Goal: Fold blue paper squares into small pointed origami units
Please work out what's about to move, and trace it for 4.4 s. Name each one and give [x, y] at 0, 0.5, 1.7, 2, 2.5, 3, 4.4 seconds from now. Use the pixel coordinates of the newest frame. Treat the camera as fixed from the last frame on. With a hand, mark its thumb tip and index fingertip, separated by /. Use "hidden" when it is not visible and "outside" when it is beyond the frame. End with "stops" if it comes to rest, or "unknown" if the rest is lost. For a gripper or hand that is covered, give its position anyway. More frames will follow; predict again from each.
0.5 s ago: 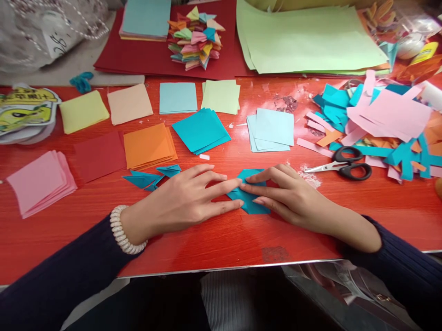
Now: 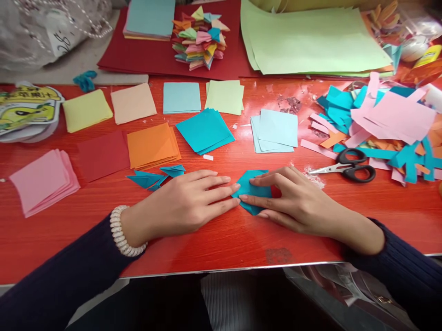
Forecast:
partly folded blue paper: [253, 191] [254, 192] [247, 200] [247, 198] [247, 195] [243, 194] [241, 192]
left hand: [219, 204]/[238, 202] [219, 202]/[237, 200] [222, 209]/[235, 196] [222, 211]/[237, 196] [221, 217]/[236, 203] [219, 226]/[234, 213] [218, 219]/[235, 204]
right hand: [260, 215]/[242, 198] [259, 218]/[243, 202] [262, 211]/[250, 195] [270, 209]/[253, 206] [258, 219]/[242, 219] [255, 209]/[249, 209] [251, 205]/[245, 204]

